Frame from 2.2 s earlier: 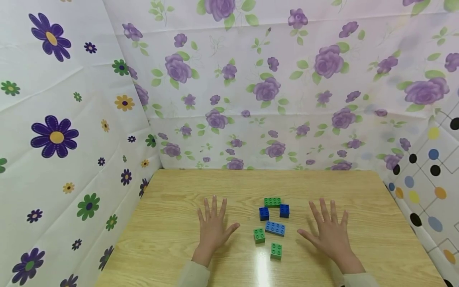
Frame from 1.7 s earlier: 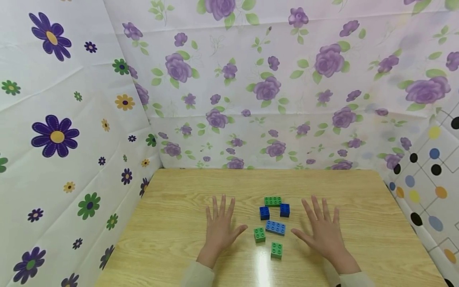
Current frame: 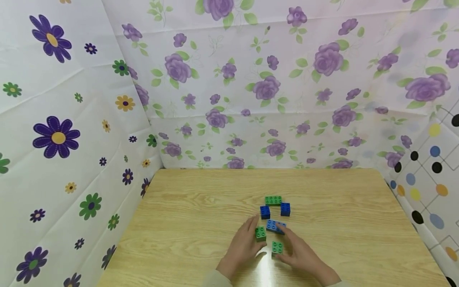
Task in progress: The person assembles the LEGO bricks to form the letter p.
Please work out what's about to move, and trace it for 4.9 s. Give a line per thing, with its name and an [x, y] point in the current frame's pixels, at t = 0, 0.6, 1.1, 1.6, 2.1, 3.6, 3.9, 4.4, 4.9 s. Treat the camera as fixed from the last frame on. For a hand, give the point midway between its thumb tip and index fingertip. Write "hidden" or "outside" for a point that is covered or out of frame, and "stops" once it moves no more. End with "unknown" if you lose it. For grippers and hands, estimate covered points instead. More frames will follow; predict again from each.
green square brick: [260, 234] [260, 234] [261, 233] [261, 234] [261, 234] [259, 229] [261, 229] [270, 232] [272, 234]
green square brick: [277, 249] [277, 249] [278, 248] [278, 248] [277, 242] stops
left hand: [259, 226] [258, 227] [257, 230] [256, 230] [256, 230] [255, 227] [257, 227] [266, 230] [268, 232]

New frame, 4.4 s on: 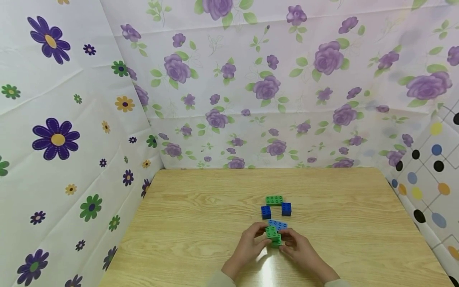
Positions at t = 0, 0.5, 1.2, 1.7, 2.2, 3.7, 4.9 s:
right hand: [274, 236] [274, 236] [274, 236] [274, 236] [274, 236] [281, 228] [273, 222]

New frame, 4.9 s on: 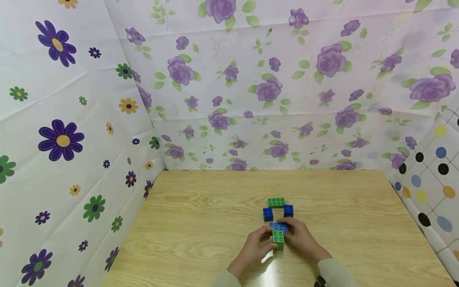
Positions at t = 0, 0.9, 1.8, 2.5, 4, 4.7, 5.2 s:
right hand: [275, 224] [279, 222] [283, 223] [282, 232] [281, 237] [280, 235] [280, 231]

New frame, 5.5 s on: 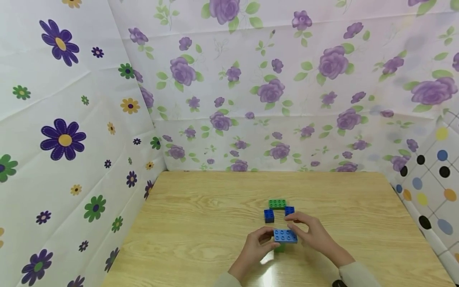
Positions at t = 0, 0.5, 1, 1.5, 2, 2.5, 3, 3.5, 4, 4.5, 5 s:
dark blue square brick: [269, 215] [269, 215] [269, 215] [269, 215] [269, 215] [271, 213] [277, 210] [282, 213] [282, 222] [282, 228] [281, 231]
right hand: [282, 220] [274, 210] [266, 208] [264, 209] [264, 212] [266, 209] [271, 205] [277, 208] [278, 214] [280, 225] [278, 229]

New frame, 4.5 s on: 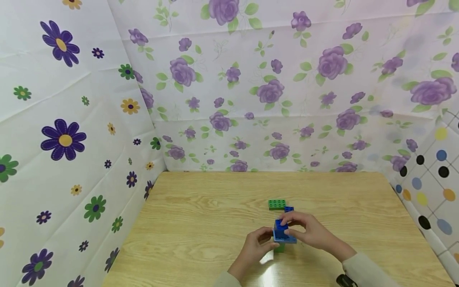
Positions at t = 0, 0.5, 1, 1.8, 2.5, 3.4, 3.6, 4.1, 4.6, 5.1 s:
right hand: [279, 225] [278, 229] [277, 231] [276, 232] [283, 215] [283, 208] [285, 208] [284, 208] [288, 208] [292, 211]

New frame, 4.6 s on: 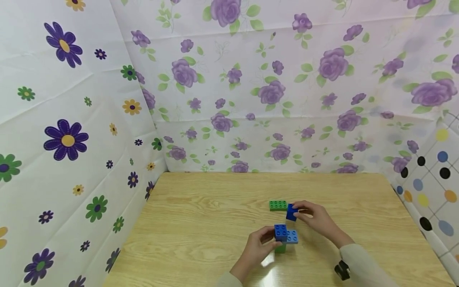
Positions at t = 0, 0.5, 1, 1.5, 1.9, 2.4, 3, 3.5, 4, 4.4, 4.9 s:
dark blue square brick: [292, 212] [296, 216] [299, 226] [298, 230] stops
right hand: [289, 209] [293, 212] [297, 223] [297, 228] [297, 230] [296, 233] [296, 233] [294, 213] [287, 201] [281, 200] [276, 202]

